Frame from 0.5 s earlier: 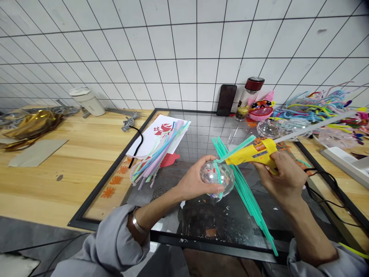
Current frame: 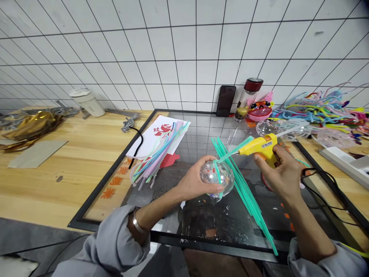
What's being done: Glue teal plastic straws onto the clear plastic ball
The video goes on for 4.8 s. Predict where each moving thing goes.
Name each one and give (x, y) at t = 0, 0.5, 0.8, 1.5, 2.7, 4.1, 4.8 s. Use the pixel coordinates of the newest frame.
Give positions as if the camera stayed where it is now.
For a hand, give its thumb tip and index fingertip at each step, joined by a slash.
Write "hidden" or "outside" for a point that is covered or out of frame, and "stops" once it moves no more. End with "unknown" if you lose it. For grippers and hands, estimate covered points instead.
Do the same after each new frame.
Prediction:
single teal straw: (231, 152) (228, 153) (229, 154) (244, 171) (242, 188) (240, 187) (238, 186)
right hand: (256, 155)/(266, 159) (259, 153)/(266, 159) (255, 152)/(265, 155) (235, 169)/(226, 169) (233, 183)/(224, 181) (233, 183)/(222, 179) (231, 182)/(221, 179)

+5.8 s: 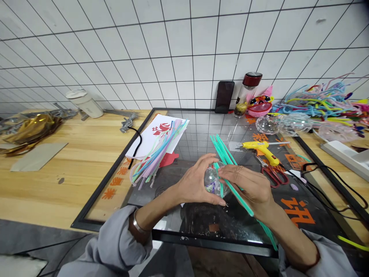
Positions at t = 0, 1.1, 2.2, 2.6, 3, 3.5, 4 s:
clear plastic ball: (216, 181) (210, 168) stops
single teal straw: (233, 190) (201, 150) (198, 150) (196, 149) (196, 147) (198, 148) (199, 150)
left hand: (224, 208)/(221, 161) (206, 160)/(210, 156) (200, 150)/(211, 156) (200, 150)/(210, 156) (199, 150)/(208, 155) (201, 153)/(209, 157) (206, 159)/(205, 155)
right hand: (228, 182)/(218, 178) (227, 168)/(226, 156) (217, 177)/(223, 153) (221, 178)/(218, 176) (226, 174)/(226, 161) (228, 173)/(222, 172) (228, 172)/(225, 173)

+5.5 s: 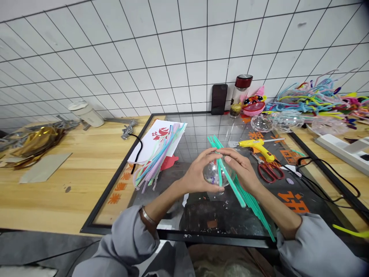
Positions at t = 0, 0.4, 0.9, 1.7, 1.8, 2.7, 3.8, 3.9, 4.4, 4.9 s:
clear plastic ball: (219, 171) (221, 162) (221, 172) stops
single teal straw: (229, 180) (229, 151) (224, 158) (222, 161) (222, 161) (225, 162) (227, 158) (227, 157) (233, 165) (233, 168)
left hand: (224, 192)/(224, 156) (228, 177)/(226, 145) (228, 189)/(224, 154) (228, 190)/(222, 156) (227, 189)/(222, 156) (228, 190)/(225, 155) (229, 192)/(222, 150) (229, 191)/(220, 151) (228, 193)/(220, 159) (227, 193)/(222, 157)
right hand: (225, 158)/(217, 154) (229, 146)/(220, 147) (230, 157)/(219, 154) (230, 158)/(219, 154) (230, 157)/(218, 154) (230, 157)/(221, 156) (229, 159)/(222, 157) (229, 159)/(222, 158) (231, 159)/(226, 157) (230, 161)/(224, 160)

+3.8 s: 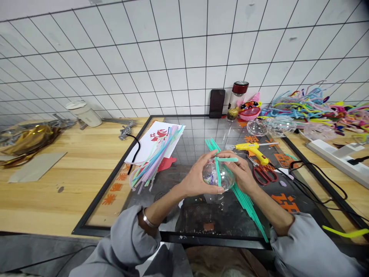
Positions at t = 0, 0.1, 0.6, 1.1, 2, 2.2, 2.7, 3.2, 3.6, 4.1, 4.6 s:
clear plastic ball: (219, 175) (219, 175) (217, 175) (218, 175) (215, 168) stops
yellow hot glue gun: (251, 150) (251, 150) (251, 150) (251, 150) (249, 148) (248, 147) (259, 137) (250, 146) (247, 147) stops
single teal straw: (223, 160) (223, 159) (229, 167) (229, 170) (215, 152) (214, 151) (213, 149) (214, 148) (215, 150) stops
left hand: (224, 193)/(218, 152) (224, 192)/(217, 153) (223, 194)/(217, 161) (223, 194)/(219, 158) (221, 183)/(213, 152) stops
right hand: (225, 161)/(218, 159) (225, 161)/(218, 160) (227, 161)/(222, 159) (226, 162)/(220, 161) (249, 148)/(259, 148) (245, 152)/(257, 150) (256, 143)/(264, 142) (249, 152)/(254, 152) (246, 154)/(251, 155) stops

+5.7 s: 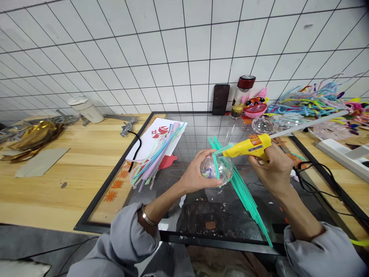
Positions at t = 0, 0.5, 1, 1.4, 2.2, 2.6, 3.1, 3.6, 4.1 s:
right hand: (253, 153)/(255, 156) (254, 153)/(255, 156) (254, 153)/(257, 157) (255, 153)/(257, 158) (255, 153)/(258, 159) (256, 153)/(258, 160) (256, 153)/(260, 161) (255, 152)/(259, 160) (255, 153)/(263, 161)

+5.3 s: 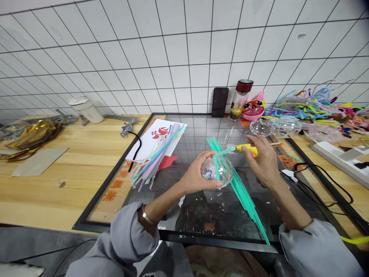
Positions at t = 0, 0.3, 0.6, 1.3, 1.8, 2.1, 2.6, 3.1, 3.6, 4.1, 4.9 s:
single teal straw: (222, 153) (226, 159) (234, 160) (233, 168) (231, 170) (230, 170) (229, 169) (229, 169) (229, 169) (229, 168) (219, 163)
left hand: (224, 186)/(218, 155) (224, 188)/(220, 155) (224, 188)/(219, 155) (224, 187)/(219, 152) (224, 188)/(220, 154) (224, 187)/(218, 154) (224, 187)/(217, 155) (224, 186)/(219, 156) (224, 186)/(220, 156) (224, 186)/(221, 158) (219, 179)/(215, 157)
right hand: (244, 148)/(245, 139) (227, 160)/(218, 156) (233, 162)/(225, 161) (231, 169)/(223, 168) (231, 169)/(222, 169) (231, 170)/(221, 169) (230, 171)/(221, 170) (230, 170)/(220, 169) (230, 170)/(220, 168) (229, 169)/(220, 168) (244, 152)/(242, 147)

